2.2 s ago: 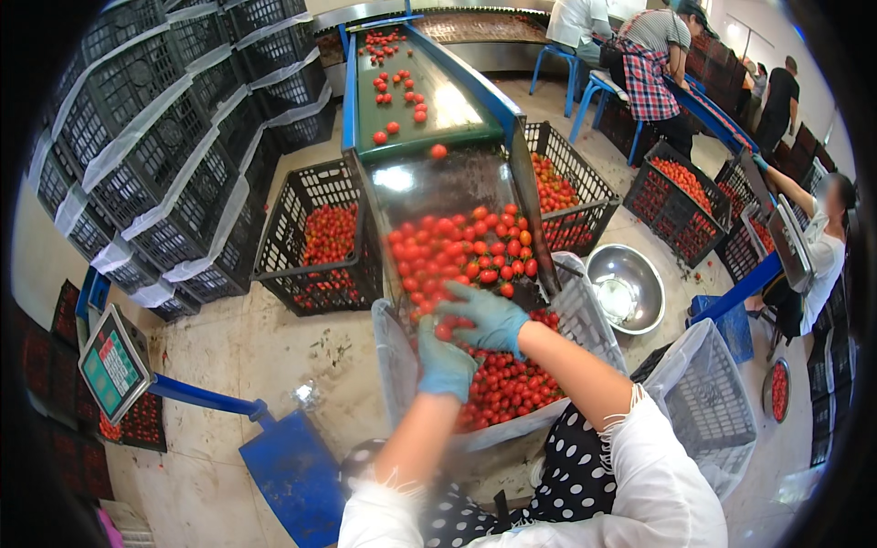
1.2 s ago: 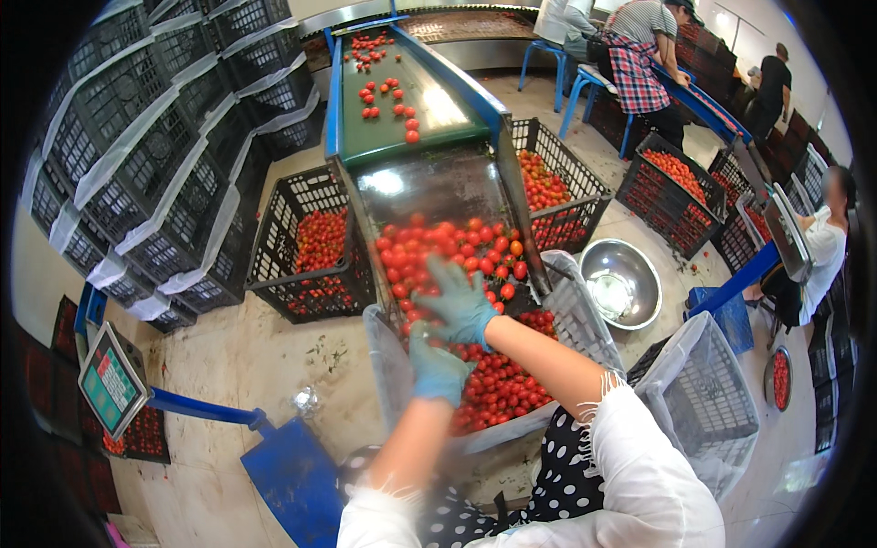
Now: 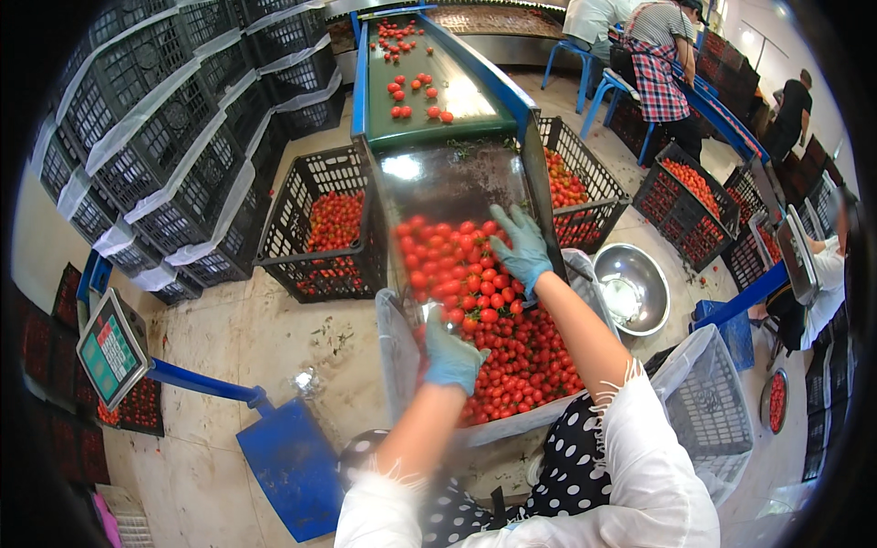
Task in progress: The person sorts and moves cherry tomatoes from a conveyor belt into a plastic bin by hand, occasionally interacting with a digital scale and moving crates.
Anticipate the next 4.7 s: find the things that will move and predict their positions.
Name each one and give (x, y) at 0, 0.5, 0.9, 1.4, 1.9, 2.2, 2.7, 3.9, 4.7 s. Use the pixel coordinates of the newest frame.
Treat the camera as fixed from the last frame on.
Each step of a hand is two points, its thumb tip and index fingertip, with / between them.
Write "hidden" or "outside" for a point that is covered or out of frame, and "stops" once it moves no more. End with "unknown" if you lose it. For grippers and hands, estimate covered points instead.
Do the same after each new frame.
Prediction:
pile of red cherry tomatoes: (459, 269) (456, 279) (461, 284) (455, 283) (456, 301) (474, 331) (491, 352) hidden hidden
left hand: (437, 304)/(456, 301) (436, 306)/(459, 300) (442, 304)/(463, 299) (438, 300)/(464, 289) (435, 304)/(456, 311) (440, 298)/(456, 304) (438, 297)/(449, 311) (424, 299)/(454, 295) (418, 302)/(447, 302)
right hand: (490, 242)/(494, 211) (469, 314)/(460, 282) (512, 261)/(508, 250) (475, 255)/(469, 250) (418, 275)/(409, 254) (482, 323)/(473, 311) (467, 298)/(466, 257) (444, 320)/(427, 287) (447, 295)/(438, 278)

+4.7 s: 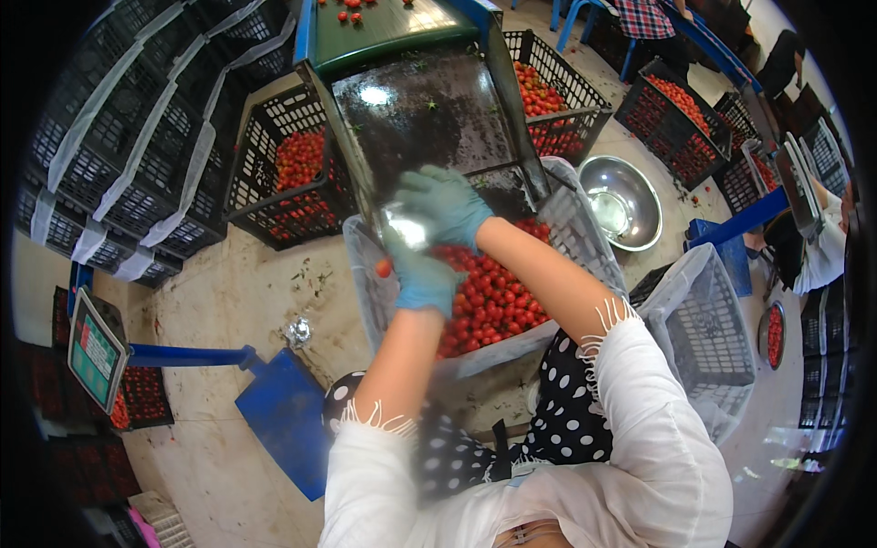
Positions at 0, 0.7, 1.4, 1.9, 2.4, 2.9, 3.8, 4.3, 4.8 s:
hinged metal chute flap: (458, 211) (450, 194) (444, 164) stops
left hand: (384, 224)/(419, 222) (373, 205)/(411, 206) (324, 205)/(366, 178) (300, 216)/(335, 193) (297, 219)/(334, 196) (323, 210)/(361, 188) (370, 197)/(403, 185) stops
right hand: (416, 213)/(405, 197) (486, 268)/(486, 257) (493, 329)/(478, 328) (506, 301)/(491, 301) (544, 285)/(536, 273) (538, 304)/(528, 282) (537, 270)/(528, 247) (536, 256)/(530, 235) (534, 256)/(528, 234)

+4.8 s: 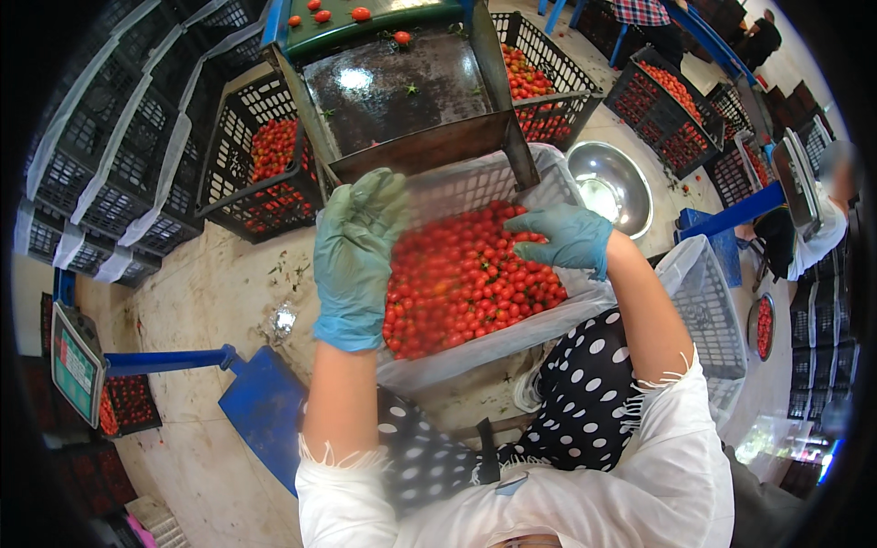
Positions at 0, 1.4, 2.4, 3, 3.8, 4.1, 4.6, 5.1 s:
left hand: (336, 191)/(373, 175) (336, 192)/(373, 175) (384, 203)/(406, 194) (386, 203)/(409, 194) (390, 204)/(411, 195) stops
right hand: (520, 251)/(515, 227) (509, 258)/(504, 232) (499, 269)/(487, 241) (497, 270)/(484, 242) stops

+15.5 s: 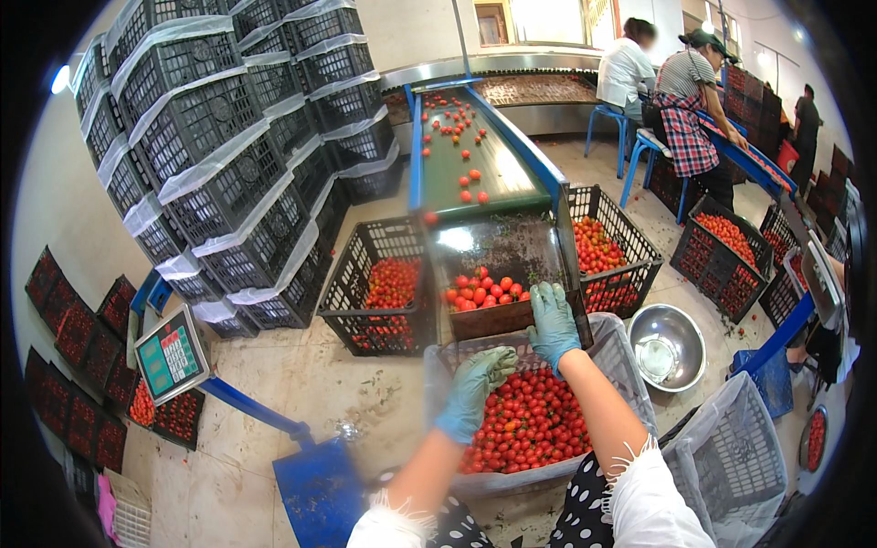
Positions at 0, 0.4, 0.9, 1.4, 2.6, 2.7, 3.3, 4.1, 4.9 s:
hinged metal chute flap: (503, 319) (503, 319) (503, 319) (503, 319) (513, 350) (515, 350) (518, 357) stops
pile of red cherry tomatoes: (484, 290) (484, 290) (484, 290) (484, 290) (484, 290) (484, 290) (498, 307) (486, 318) (480, 325)
left hand: (497, 352)/(508, 351) (496, 353)/(508, 351) (498, 354)/(509, 350) (498, 355)/(509, 351) (482, 357)/(491, 355) (483, 358)/(492, 357) (481, 363)/(498, 360) (478, 371)/(494, 360) (467, 370)/(493, 361)

